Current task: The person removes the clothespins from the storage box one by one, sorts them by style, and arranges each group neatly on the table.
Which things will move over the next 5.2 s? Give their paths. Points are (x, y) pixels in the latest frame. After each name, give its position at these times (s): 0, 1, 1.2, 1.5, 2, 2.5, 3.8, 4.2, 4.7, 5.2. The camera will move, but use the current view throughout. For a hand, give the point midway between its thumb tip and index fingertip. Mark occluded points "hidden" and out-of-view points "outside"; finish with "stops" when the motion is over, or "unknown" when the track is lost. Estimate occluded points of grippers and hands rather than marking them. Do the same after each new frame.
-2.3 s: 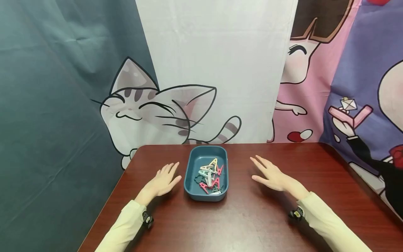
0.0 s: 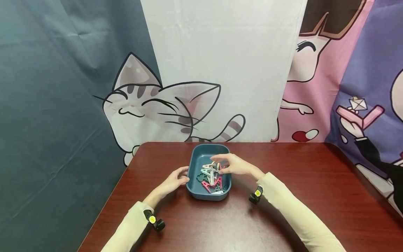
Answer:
cream white clothespin: (212, 178) (212, 178) (212, 179) (208, 181) (205, 181) (202, 185) (211, 168) (219, 163) (231, 159) (240, 160)
right hand: (214, 167) (208, 171) (208, 171) (206, 173) (203, 176) (203, 186) (210, 168) (218, 164) (230, 160) (239, 160)

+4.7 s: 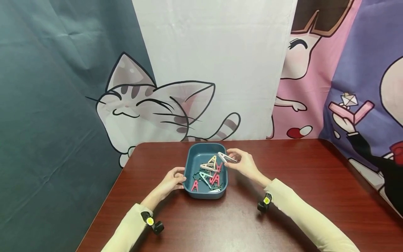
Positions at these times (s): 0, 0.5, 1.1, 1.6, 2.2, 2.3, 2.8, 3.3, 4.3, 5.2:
cream white clothespin: (227, 157) (236, 158) (243, 160) (246, 160) stops
right hand: (226, 159) (235, 159) (243, 162) (246, 162) (249, 163) (248, 163) (246, 162) (243, 156) (221, 162) (208, 171)

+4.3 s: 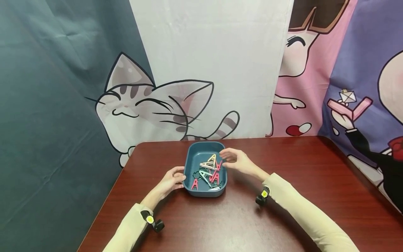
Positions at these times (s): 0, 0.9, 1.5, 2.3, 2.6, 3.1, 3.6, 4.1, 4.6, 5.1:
right hand: (221, 160) (207, 169) (202, 177) (202, 177) (202, 176) (202, 170) (202, 174) (201, 180) (201, 183) (200, 179)

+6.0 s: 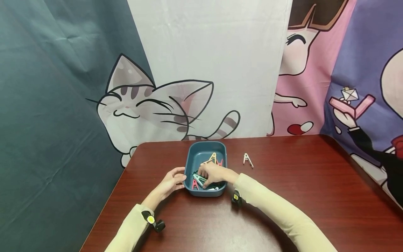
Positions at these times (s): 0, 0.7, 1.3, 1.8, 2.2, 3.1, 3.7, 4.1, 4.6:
mint green clothespin: (200, 180) (198, 179) (199, 175) (204, 172) (212, 168) (228, 164) (241, 163) (250, 162) (256, 159)
right hand: (200, 183) (198, 180) (199, 175) (204, 173) (212, 169) (229, 166) (242, 165) (249, 164) (257, 162)

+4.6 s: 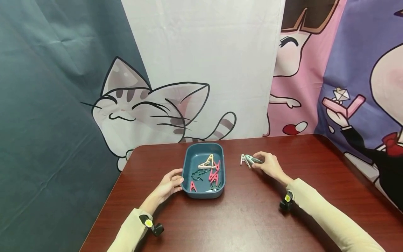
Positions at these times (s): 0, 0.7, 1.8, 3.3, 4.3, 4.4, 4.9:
right hand: (254, 162) (257, 161) (251, 155) (217, 168) (203, 189) stops

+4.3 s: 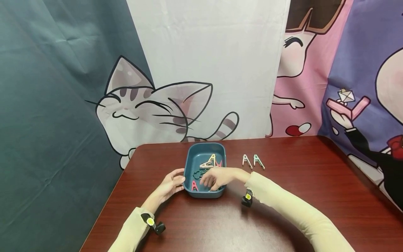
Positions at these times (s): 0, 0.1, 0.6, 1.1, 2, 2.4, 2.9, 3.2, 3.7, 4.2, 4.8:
white clothespin: hidden hidden (210, 185) (206, 184) (205, 181) (207, 175) (212, 171) (216, 169) (225, 164) (234, 163) (246, 162)
right hand: (205, 189) (205, 189) (205, 187) (202, 181) (204, 182) (205, 177) (210, 173) (214, 170) (222, 166) (231, 165) (244, 163)

